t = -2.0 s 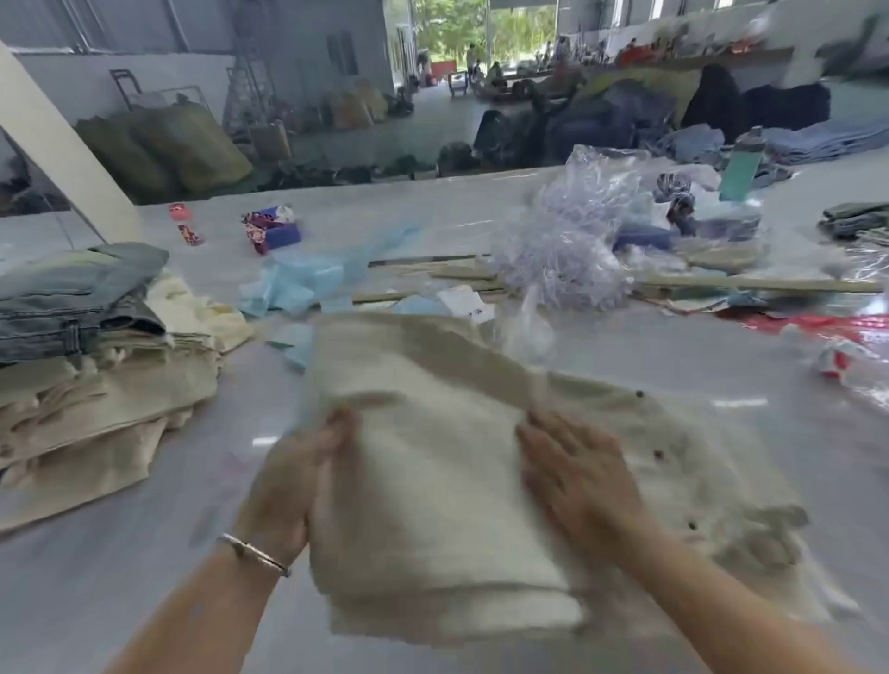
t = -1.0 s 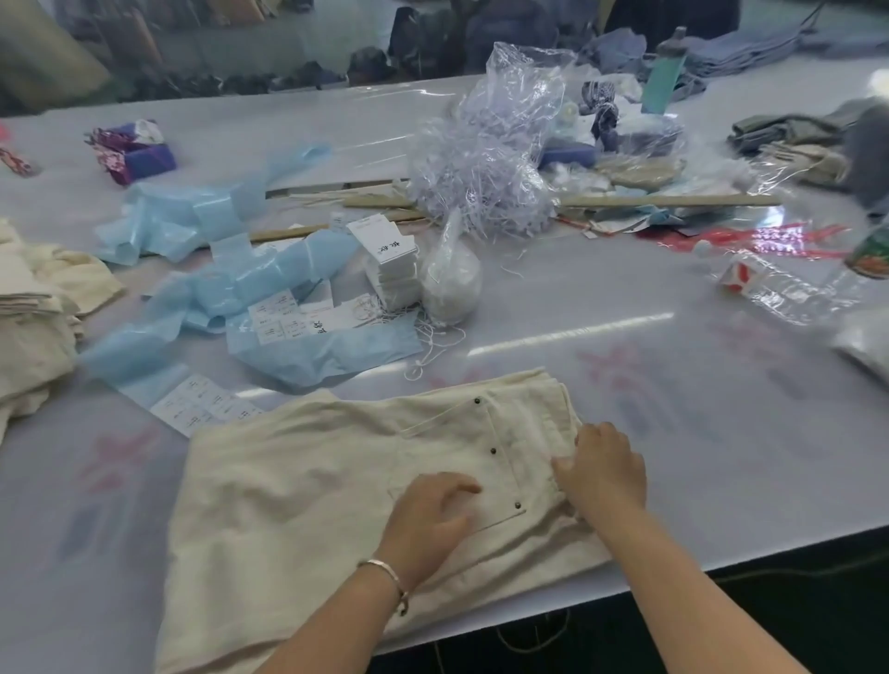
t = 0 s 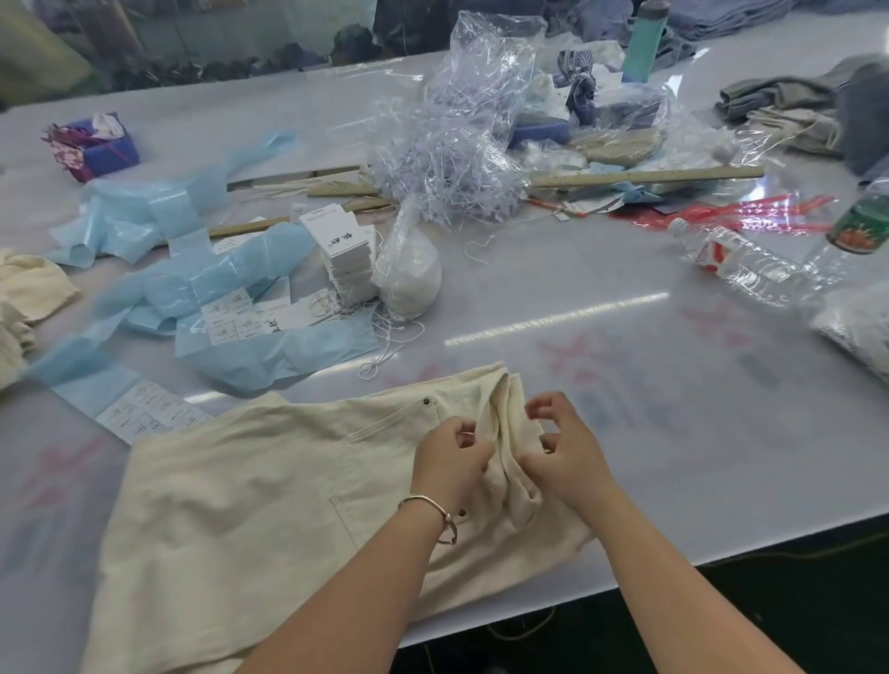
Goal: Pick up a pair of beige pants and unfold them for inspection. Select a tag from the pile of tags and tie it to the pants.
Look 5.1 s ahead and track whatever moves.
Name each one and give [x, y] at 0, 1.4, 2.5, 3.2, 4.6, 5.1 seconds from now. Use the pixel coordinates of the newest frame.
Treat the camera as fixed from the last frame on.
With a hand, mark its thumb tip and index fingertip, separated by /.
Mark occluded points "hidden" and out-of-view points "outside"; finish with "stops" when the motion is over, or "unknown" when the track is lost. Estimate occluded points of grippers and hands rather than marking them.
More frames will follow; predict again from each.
beige pants: [326, 514] [335, 519] [287, 469] [183, 466] stops
blue backing strip with labels: [111, 396] [111, 396] [111, 396] [111, 385] [132, 393] [121, 392]
small white sticker label: hidden hidden [110, 409] [115, 401] [113, 399] [92, 388]
left hand: [488, 444]/[490, 434] [449, 431]/[465, 441] [134, 431]/[93, 438] [165, 410]/[104, 402] [127, 406]/[106, 403] [104, 397]/[114, 379]
right hand: [520, 449]/[521, 411] [509, 425]/[511, 430] [248, 406]/[257, 400] [151, 393]/[162, 385] [145, 391]/[123, 379] [103, 378]/[112, 367]

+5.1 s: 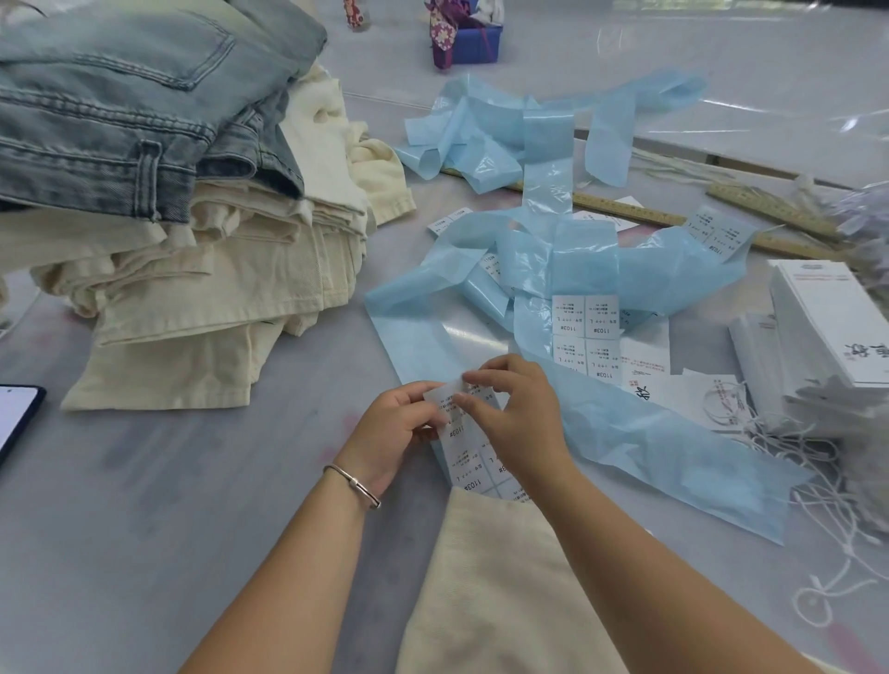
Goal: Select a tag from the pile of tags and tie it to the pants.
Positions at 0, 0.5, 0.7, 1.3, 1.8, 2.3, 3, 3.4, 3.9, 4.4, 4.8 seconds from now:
small white sticker label: [447, 407] [448, 414] [443, 412] [599, 439] [842, 585] [770, 545] [654, 453] [664, 452] [673, 451] [720, 421] [798, 543]
white hang tag with black calligraphy: [681, 399] [681, 399] [681, 399] [681, 399] [681, 399] [681, 399] [645, 391] [644, 392] [709, 399] [765, 456] outside
white hang tag with black calligraphy: hidden hidden hidden hidden hidden hidden hidden hidden [653, 393] [761, 352] [740, 373]
left hand: [450, 420]/[468, 399] [445, 380]/[458, 407] [453, 390]/[449, 407] [471, 379]/[458, 366] [778, 565]/[808, 586] [745, 558]/[737, 550] [647, 474]/[628, 402] [653, 475]/[643, 407] [660, 481]/[654, 411] [727, 499]/[669, 379] [860, 651]/[749, 478]
right hand: [454, 389]/[462, 371] [453, 389]/[457, 388] [451, 406]/[451, 408] [650, 452]/[624, 431] outside/[817, 569] [813, 533]/[813, 517] [662, 410]/[648, 369] [663, 412]/[656, 373] [704, 391]/[712, 393] [798, 426]/[812, 420] outside

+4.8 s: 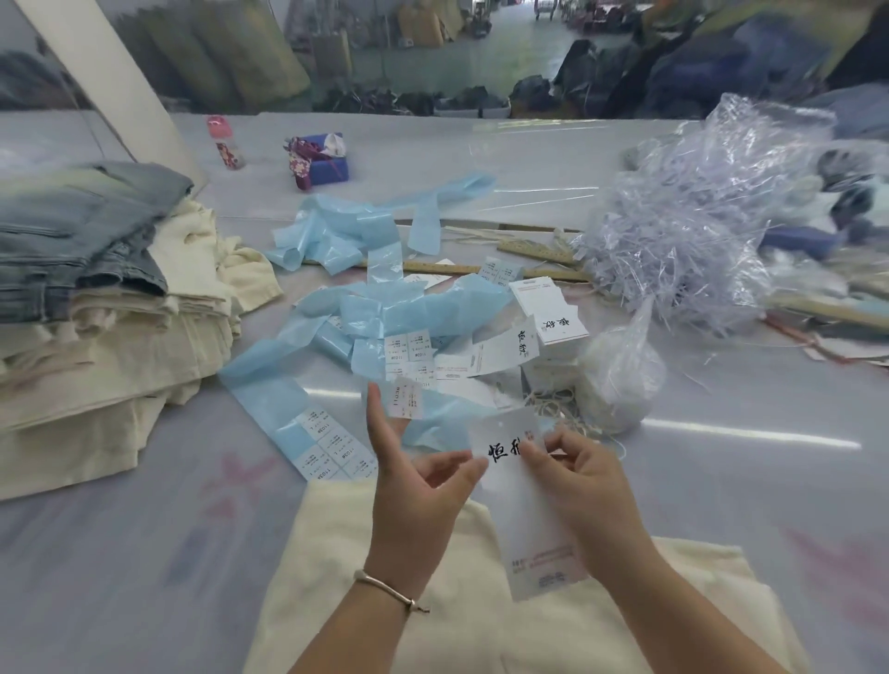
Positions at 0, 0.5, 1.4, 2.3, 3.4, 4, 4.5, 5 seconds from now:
small white sticker label: [404, 399] [556, 490] [625, 512] [728, 617] [781, 605] [716, 588] [522, 522] [512, 517]
white hang tag with black calligraphy: [525, 503] [647, 660] [710, 660] [722, 619] [757, 592] [700, 576] [516, 523] [507, 518]
left hand: [483, 463]/[386, 377] [660, 588]/[536, 464] [709, 588]/[573, 472] [779, 672]/[675, 492] [805, 668]/[767, 591] [729, 630]/[726, 577] [522, 490]/[527, 504] [512, 497]/[511, 490]
right hand: [518, 442]/[522, 462] [615, 589]/[654, 608] [707, 650]/[754, 647] outside/[724, 573] outside/[788, 549] [725, 547]/[724, 522] [639, 495]/[643, 494] [596, 477]/[584, 471]

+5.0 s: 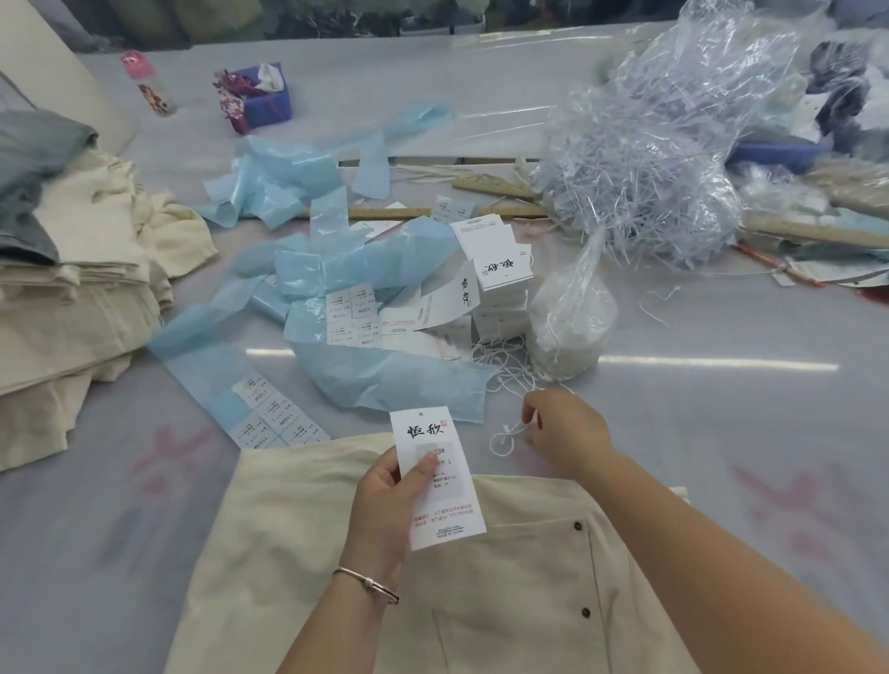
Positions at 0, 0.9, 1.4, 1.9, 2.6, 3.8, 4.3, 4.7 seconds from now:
beige pants: [424, 577] [424, 577] [424, 577] [424, 577] [424, 577] [435, 617] [425, 625] [431, 620]
small white sticker label: [439, 475] [518, 562] [585, 613] [634, 651] hidden hidden hidden hidden
white hang tag with black calligraphy: [436, 477] [507, 542] [562, 584] [596, 609] [649, 515] [796, 597] [785, 602] [785, 602]
white tag string: [510, 438] [582, 432] [582, 477] [628, 506] [657, 499] [759, 657] outside outside
left hand: [438, 456]/[439, 448] [514, 473]/[519, 487] [567, 499]/[590, 515] [615, 523]/[667, 541] [643, 484]/[649, 506] outside outside outside
right hand: [538, 426]/[526, 420] [597, 447]/[599, 452] [591, 492]/[611, 534] [628, 511]/[640, 547] [707, 510]/[688, 476] [777, 662]/[775, 669] outside outside

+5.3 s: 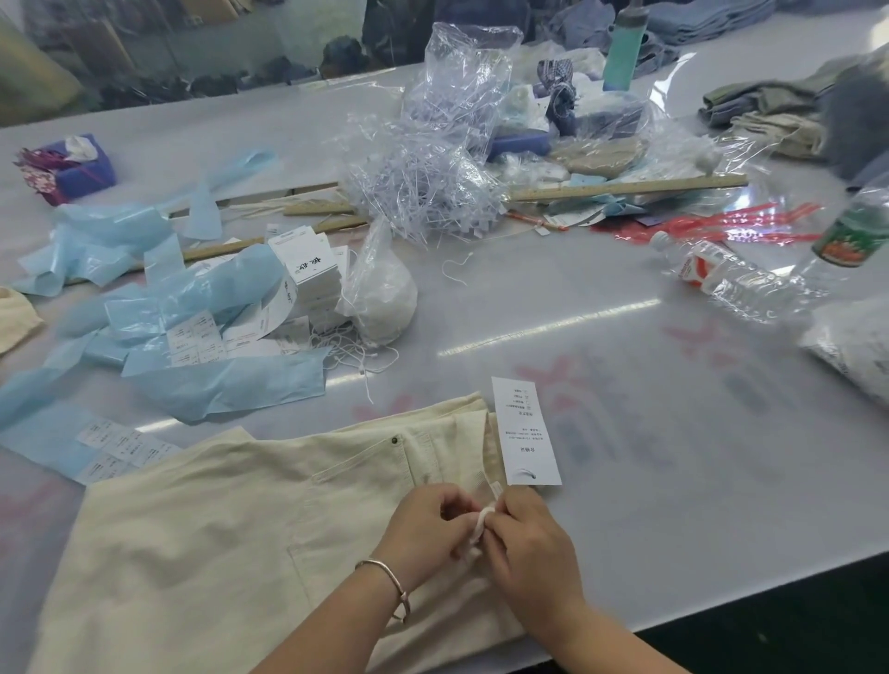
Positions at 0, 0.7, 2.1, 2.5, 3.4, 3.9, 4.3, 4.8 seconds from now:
white hang tag with black calligraphy: [525, 432] [518, 424] [531, 500] [493, 488] [494, 484] [505, 465] [506, 454] [513, 457]
white tag string: [483, 517] [471, 515] [469, 488] [477, 476] [479, 477] [478, 483] [488, 489] hidden
left hand: [478, 516]/[483, 518] [457, 492]/[463, 493] [460, 486]/[459, 490] [471, 479]/[471, 482] [478, 477]/[475, 484] [477, 487]/[470, 490] [493, 489]/[475, 485] [215, 527]/[207, 521]
right hand: [491, 514]/[495, 536] [527, 471]/[515, 447] [476, 480]/[477, 484] [485, 473]/[482, 479] [481, 477]/[483, 479] [478, 486]/[481, 487] [488, 492]/[491, 497] [353, 467]/[365, 406]

